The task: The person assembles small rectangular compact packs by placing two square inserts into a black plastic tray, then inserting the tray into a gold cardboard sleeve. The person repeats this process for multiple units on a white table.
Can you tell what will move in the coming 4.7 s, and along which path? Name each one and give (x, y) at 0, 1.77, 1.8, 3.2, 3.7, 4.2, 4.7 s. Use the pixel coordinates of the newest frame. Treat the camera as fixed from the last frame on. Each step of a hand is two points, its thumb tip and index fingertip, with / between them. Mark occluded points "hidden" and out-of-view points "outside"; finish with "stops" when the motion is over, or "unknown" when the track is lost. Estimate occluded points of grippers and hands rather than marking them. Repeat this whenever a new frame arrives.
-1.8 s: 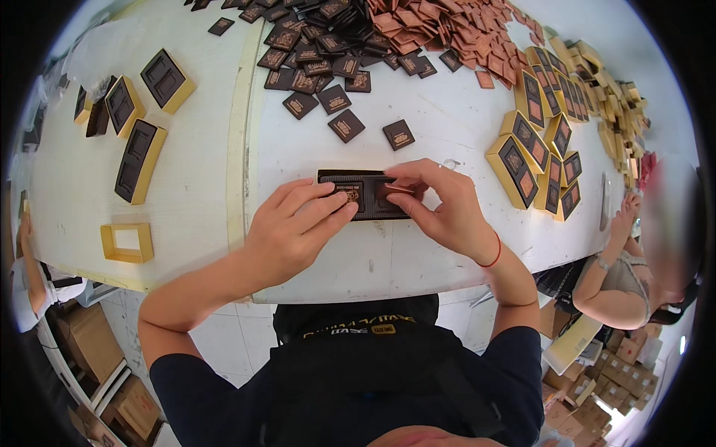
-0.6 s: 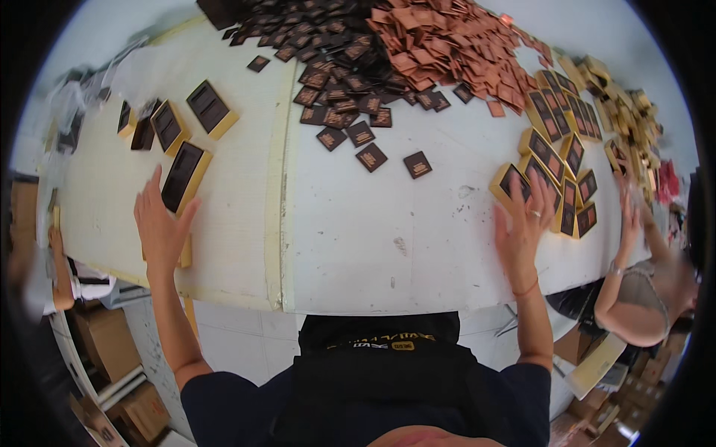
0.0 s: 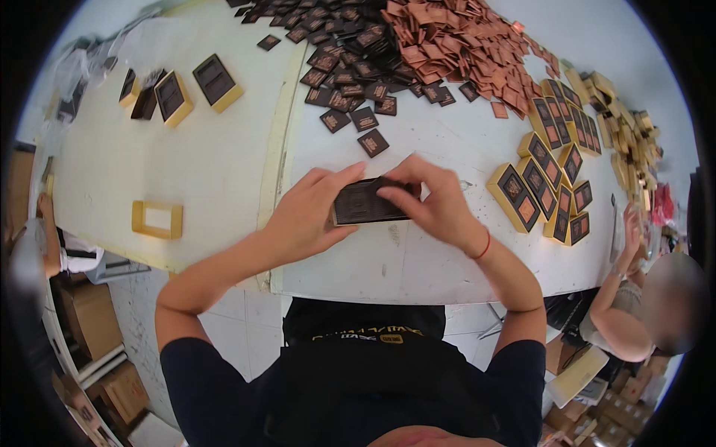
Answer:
gold box with black tray: (375, 201) (389, 201) (388, 203) (384, 202) (385, 205) (389, 205) (465, 190)
dark brown square insert: hidden (367, 202) (366, 204) (368, 204) (368, 207) (370, 208) (460, 183)
copper square insert: hidden (439, 169) (435, 177) (403, 204) (403, 209) (404, 208) hidden
left hand: (347, 228)/(361, 169) (347, 228)/(362, 203) (347, 227)/(363, 202) (349, 230)/(368, 206) (349, 232)/(370, 210) (351, 231)/(369, 210) (198, 195)/(175, 157)
right hand: (385, 191)/(388, 178) (450, 166)/(440, 149) (443, 180)/(435, 161) (415, 209)/(394, 198) (409, 209)/(402, 197) (405, 245)/(398, 223) (464, 218)/(471, 182)

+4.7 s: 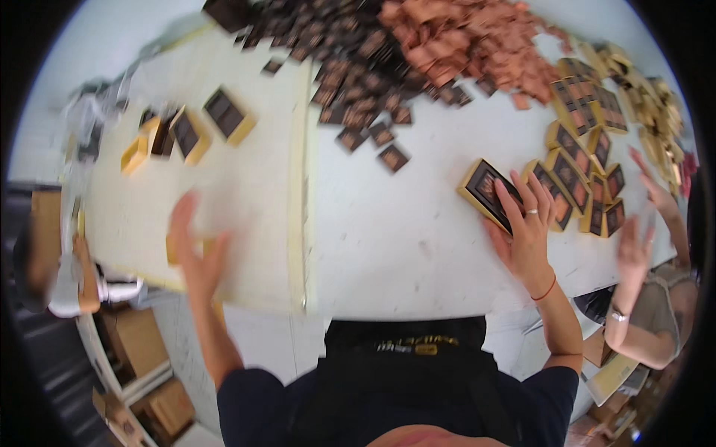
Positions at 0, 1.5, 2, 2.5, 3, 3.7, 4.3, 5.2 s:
gold box with black tray: (492, 196) (572, 150) stops
gold box with black tray: (228, 115) (437, 234) (429, 234) (439, 232) (436, 231) (435, 231) (434, 232) (559, 165)
dark brown square insert: (488, 186) (564, 141) (564, 141) (564, 141) (564, 141) (564, 141) (564, 141) hidden
dark brown square insert: (393, 158) (449, 183) (415, 231) (413, 228) (413, 228) (415, 229) (418, 230) hidden
copper square insert: hidden hidden hidden hidden (504, 106) (477, 238) (460, 233) (547, 199)
left hand: (226, 231)/(196, 199) (413, 255)/(417, 212) (402, 255)/(404, 204) (406, 251)/(423, 244) (405, 251)/(424, 243) unknown
right hand: (495, 222)/(497, 185) (475, 188)/(461, 165) (429, 231)/(423, 226) (507, 90)/(508, 74) (513, 110)/(512, 102) (482, 257)/(481, 240) (473, 240)/(459, 229) (566, 193)/(574, 166)

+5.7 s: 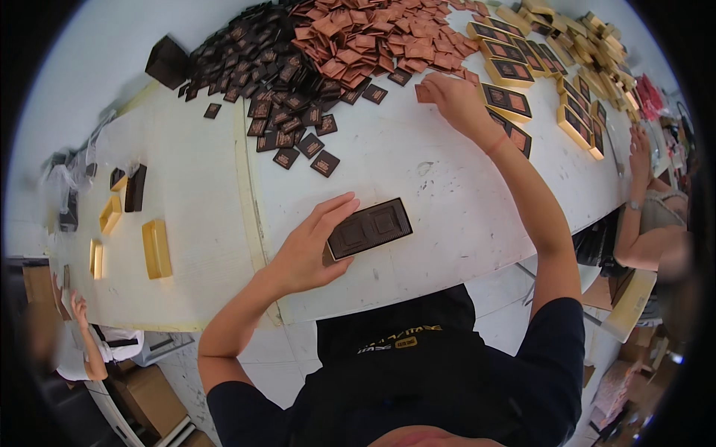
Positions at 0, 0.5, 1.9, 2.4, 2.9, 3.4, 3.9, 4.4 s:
gold box with black tray: (369, 229) (361, 231) (362, 226) (359, 226) (362, 226) (408, 182) (441, 157) (473, 133)
gold box with black tray: hidden hidden hidden hidden hidden (124, 173) (124, 173) (146, 137)
copper square insert: (425, 93) (342, 232) (346, 231) (344, 232) (348, 231) (405, 181) (441, 151) (474, 125)
dark brown square insert: (324, 163) (324, 163) (403, 232) (383, 220) (387, 222) (436, 178) (469, 158) (498, 141)
left hand: (350, 261)/(357, 204) (357, 257)/(342, 193) (356, 258)/(358, 238) (357, 261)/(356, 243) (359, 260)/(359, 242) (160, 182)/(139, 176) (118, 211)/(110, 207) (171, 145)/(157, 140)
right hand: (426, 86)/(426, 84) (352, 224)/(343, 211) (419, 231)/(406, 219) (405, 223)/(393, 210) (406, 236)/(388, 222) (447, 197)/(438, 177) (445, 171)/(435, 151) (382, 173)/(370, 157)

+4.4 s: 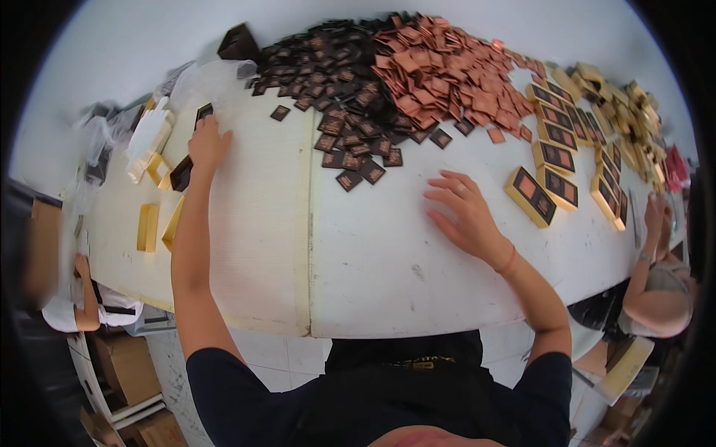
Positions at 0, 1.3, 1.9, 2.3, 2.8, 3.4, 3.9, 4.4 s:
gold box with black tray: (205, 115) (419, 262) stops
copper square insert: hidden hidden hidden (476, 124) (466, 241) (444, 259) (439, 266) (437, 258)
left hand: (227, 131)/(214, 122) (401, 287)/(408, 238) (402, 282)/(410, 275) (401, 279)/(412, 271) (403, 281)/(412, 273) (400, 281)/(404, 279) (400, 283)/(405, 282) (398, 280)/(410, 276)
right hand: (435, 214)/(429, 198) (422, 257)/(412, 244) (434, 232)/(425, 222) (474, 125)/(472, 116) (472, 244)/(465, 228) (446, 256)/(448, 242) (452, 286)/(446, 264) (444, 291)/(437, 265)

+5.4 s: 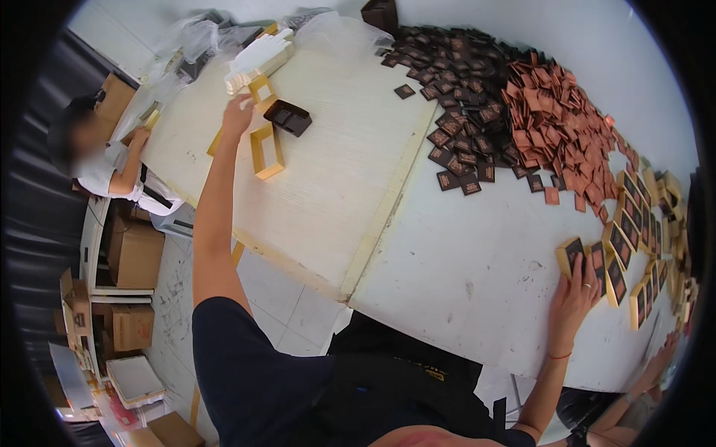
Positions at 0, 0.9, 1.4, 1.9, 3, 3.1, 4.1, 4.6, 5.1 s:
gold box with black tray: (572, 259) (588, 273) stops
black plastic tray: (288, 117) (388, 204) (272, 198) (372, 254) (461, 292) (459, 291) (471, 295) (469, 307) (469, 307)
black plastic tray: hidden (421, 181) (412, 178) (412, 178) (412, 178) (412, 178) (412, 178) (405, 170) (417, 209)
gold cardboard sleeve: (262, 92) (262, 92) (306, 154) (462, 276) (457, 293) (456, 292) (471, 297) (468, 308) (468, 308)
left hand: (257, 100)/(254, 95) (370, 189)/(368, 188) (253, 202)/(250, 197) (337, 241)/(338, 232) (444, 310)/(469, 258) (443, 311)/(470, 259) (440, 313)/(459, 285) (400, 211)/(394, 197) (416, 255)/(408, 255)
right hand: (569, 278)/(580, 256) (461, 211)/(463, 174) (316, 159)/(295, 142) (488, 253)/(476, 267) (454, 311)/(457, 282) (453, 310)/(458, 281) (484, 326)/(479, 301) (475, 321)/(478, 292) (416, 249)/(428, 188)

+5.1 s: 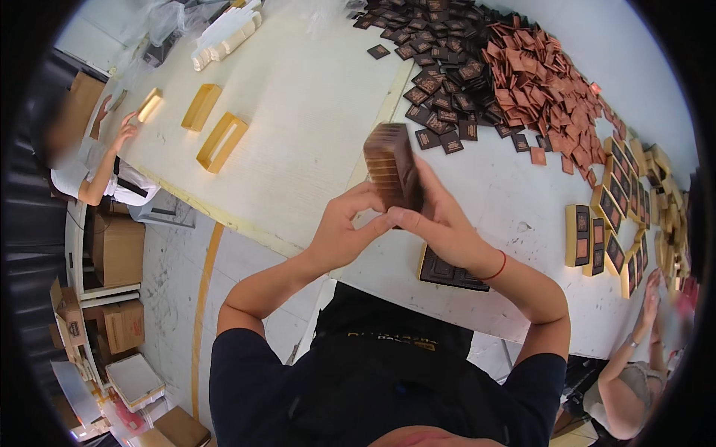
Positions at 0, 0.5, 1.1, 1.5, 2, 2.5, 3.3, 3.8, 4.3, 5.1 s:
black plastic tray: (393, 168) (460, 187) (452, 212) (435, 211) (412, 213) (412, 210) (431, 209) (433, 209) (453, 212) (444, 212)
gold cardboard sleeve: (223, 142) (222, 144) (409, 203) (413, 208) (411, 213) (407, 211) (422, 212) (422, 214) (444, 217) (440, 215)
dark brown square insert: hidden hidden (450, 142) (450, 142) (450, 142) (450, 142) (450, 142) (450, 142) (450, 141) (432, 207)
left hand: (394, 220)/(386, 220) (229, 154)/(208, 136) (392, 228)/(392, 163) (396, 234)/(399, 171) (397, 230)/(408, 188) (391, 229)/(406, 188) (390, 228)/(417, 197) (390, 231)/(417, 204) (412, 238)/(442, 210) (413, 236)/(423, 176)
right hand: (394, 213)/(403, 147) (484, 183)/(426, 181) (463, 231)/(448, 198) (446, 241)/(433, 206) (423, 239)/(406, 202) (410, 239)/(395, 186) (464, 230)/(449, 217) (469, 250)/(460, 234) (447, 157)/(451, 143) (446, 206)/(432, 191)

